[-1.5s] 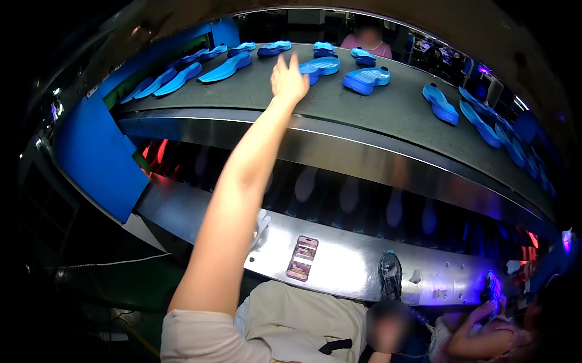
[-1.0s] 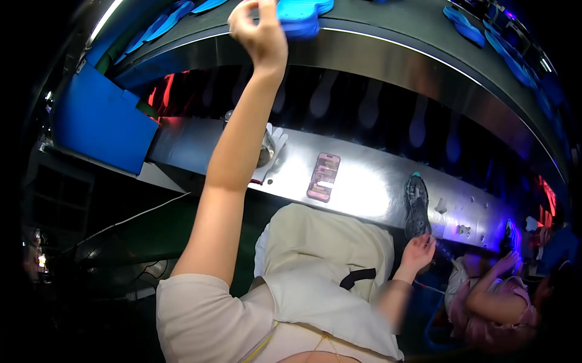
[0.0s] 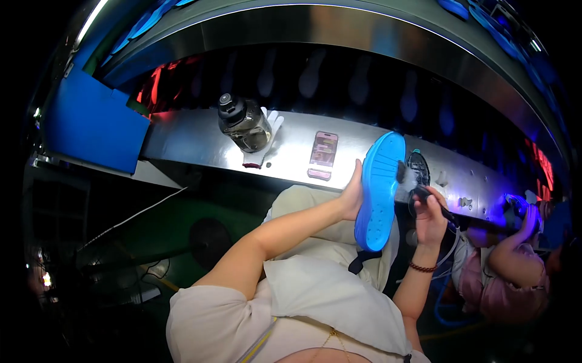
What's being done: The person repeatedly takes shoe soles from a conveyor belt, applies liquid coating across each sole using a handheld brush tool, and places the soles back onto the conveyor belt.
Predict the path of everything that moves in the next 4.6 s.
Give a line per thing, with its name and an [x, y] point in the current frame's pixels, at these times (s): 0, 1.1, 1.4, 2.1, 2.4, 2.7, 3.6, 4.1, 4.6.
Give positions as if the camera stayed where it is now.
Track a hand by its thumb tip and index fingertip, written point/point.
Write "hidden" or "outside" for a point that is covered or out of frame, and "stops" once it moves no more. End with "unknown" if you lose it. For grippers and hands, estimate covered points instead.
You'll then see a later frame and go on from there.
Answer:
blue shoe sole: [380, 191] [350, 170] [372, 191] [386, 195] [383, 192] [380, 185] [329, 129] [328, 118] [407, 155]
black-handled brush with hose: [426, 196] [374, 206] [430, 187] [416, 201] [411, 203] [408, 209] [422, 224] [416, 222] [401, 222]
left hand: [356, 158]/[394, 178] [323, 148]/[362, 154] [339, 157]/[386, 172] [351, 156]/[398, 172] [347, 153]/[393, 166] [341, 152]/[390, 163] [274, 122]/[354, 112] [266, 115]/[356, 103] [357, 146]/[388, 152]
right hand: [431, 198]/[428, 186] [365, 206]/[367, 195] [423, 186]/[423, 175] [412, 204]/[410, 192] [407, 206]/[405, 193] [402, 214]/[403, 197] [403, 230]/[410, 215] [401, 229]/[401, 215] [390, 229]/[389, 213]

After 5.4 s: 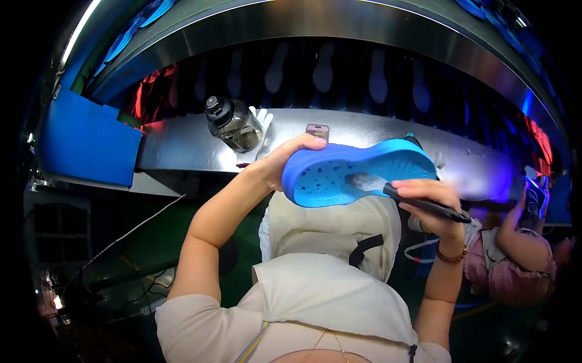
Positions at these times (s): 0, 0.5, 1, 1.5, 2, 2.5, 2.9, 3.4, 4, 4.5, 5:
blue shoe sole: [358, 172] [350, 167] [338, 153] [320, 126] [352, 101] [358, 89] [380, 156] [358, 165] [343, 129] hidden hidden
black-handled brush with hose: [407, 197] [400, 171] [389, 208] [390, 221] [382, 213] [389, 202] [384, 222] [423, 208] [414, 195] [425, 181] [424, 183]
left hand: [320, 143]/[339, 159] [314, 123]/[365, 132] [295, 114]/[354, 112] [267, 95]/[329, 88] [302, 120]/[348, 113] [296, 98]/[344, 92] [348, 124]/[364, 139] [337, 136]/[348, 149] [283, 120]/[322, 113] [300, 130]/[294, 120] [310, 162]/[302, 155]
right hand: [402, 205]/[400, 192] [388, 174]/[388, 161] [369, 203]/[368, 189] [384, 219]/[382, 203] [371, 224]/[369, 208] [380, 212]/[379, 199] [374, 222]/[367, 213] [409, 213]/[403, 199] [415, 199]/[407, 189] [440, 187]/[432, 175] [437, 186]/[428, 175]

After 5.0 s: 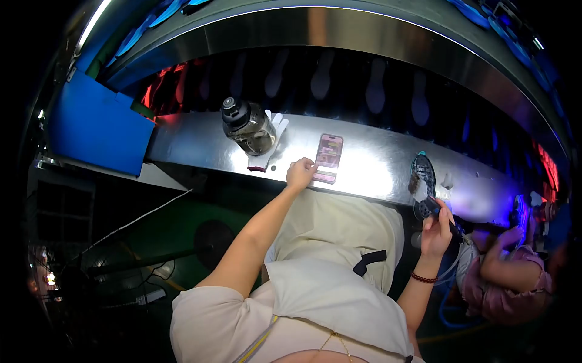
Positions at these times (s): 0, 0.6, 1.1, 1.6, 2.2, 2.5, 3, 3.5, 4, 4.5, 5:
blue shoe sole: outside outside outside [270, 9] [377, 187] [381, 193] [365, 183] [374, 168] [343, 127] [392, 120] [397, 198]
black-handled brush with hose: [433, 205] [460, 142] [454, 111] [447, 142] [416, 175] [419, 160] [423, 187] [412, 214] [410, 232] [406, 205] [422, 229]
left hand: [322, 172]/[315, 164] [310, 160]/[291, 141] outside [261, 53]/[272, 40] [340, 154]/[394, 174] [349, 163]/[394, 175] [328, 148]/[382, 165] [329, 136]/[392, 150] [288, 117]/[367, 112] [336, 143]/[382, 139] [374, 175]/[386, 192]
right hand: [445, 209]/[438, 198] [463, 134]/[486, 112] [453, 100]/[477, 71] [450, 134]/[448, 127] [417, 179]/[416, 168] [410, 157]/[411, 150] [416, 189]/[415, 177] [407, 218]/[407, 202] [401, 236]/[402, 225] [405, 213]/[403, 199] [413, 238]/[412, 225]

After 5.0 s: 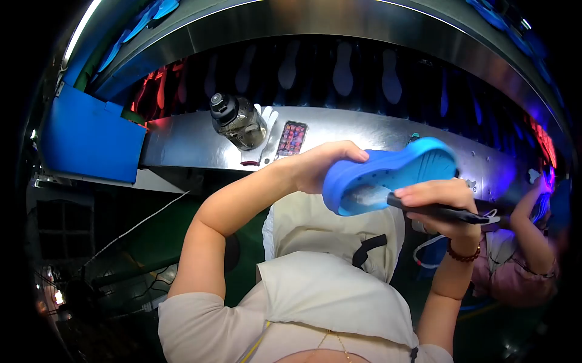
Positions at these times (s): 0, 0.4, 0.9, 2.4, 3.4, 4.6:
blue shoe sole: [389, 176] [367, 176] [339, 151] [362, 93] [377, 181] outside
black-handled brush with hose: [418, 206] [423, 219] [411, 184] [389, 218] [416, 232] [432, 83]
left hand: [364, 154]/[378, 172] [343, 143]/[360, 160] [303, 112]/[359, 110] [318, 111]/[361, 104] [369, 155]/[372, 170] [170, 17]/outside
right hand: [409, 216]/[406, 202] [417, 227]/[411, 216] [405, 187]/[403, 173] [381, 226]/[380, 207] [410, 236]/[402, 229] [422, 69]/[448, 40]

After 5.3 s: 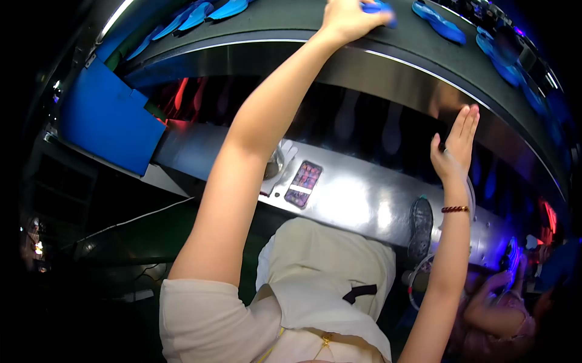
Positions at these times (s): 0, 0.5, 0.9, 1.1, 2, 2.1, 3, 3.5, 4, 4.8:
blue shoe sole: [377, 11] [330, 199] [364, 238] [369, 238] [363, 221] [359, 209] [408, 205] [374, 266] [365, 242] [361, 231]
black-handled brush with hose: [446, 154] [440, 227] [407, 217] [394, 210] [392, 275] [405, 260] [389, 293] [397, 304] [402, 284] [403, 262]
left hand: [370, 23]/[373, 2] [318, 197]/[354, 196] [338, 203]/[384, 223] [343, 203]/[386, 217] [325, 184]/[384, 202] [309, 184]/[376, 190] [346, 198]/[385, 199] [368, 245]/[372, 252] [339, 203]/[359, 217] [327, 178]/[382, 191]
right hand: [442, 132]/[468, 106] [438, 231]/[441, 217] [404, 217]/[405, 208] [385, 212]/[388, 201] [384, 274]/[382, 261] [393, 262]/[397, 249] [382, 295]/[382, 282] [390, 305]/[383, 299] [395, 291]/[396, 281] [391, 259]/[394, 249]

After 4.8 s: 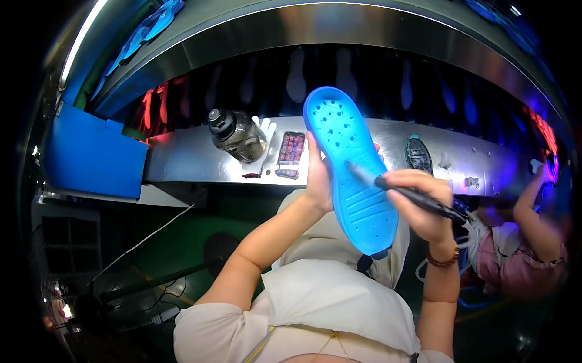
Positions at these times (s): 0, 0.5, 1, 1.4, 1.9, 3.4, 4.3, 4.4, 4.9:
blue shoe sole: [351, 171] [325, 137] [353, 108] [364, 102] [400, 152] outside hidden hidden hidden
blue shoe sole: hidden hidden hidden hidden hidden outside outside outside [346, 160]
black-handled brush with hose: [406, 191] [407, 219] [390, 219] [408, 193] [410, 207] [444, 142] [421, 77] [434, 81] [442, 174]
left hand: [304, 131]/[363, 129] [264, 104]/[335, 92] [313, 125]/[354, 116] [317, 114]/[360, 110] [364, 121]/[387, 141] [159, 33]/[196, 3] outside outside [328, 146]/[367, 152]
right hand: [393, 192]/[391, 179] [399, 233]/[398, 218] [379, 219]/[377, 204] [398, 209]/[399, 190] [398, 214]/[395, 202] [450, 141]/[443, 131] [418, 74]/[433, 36] [425, 78]/[435, 41] [431, 175]/[428, 160]

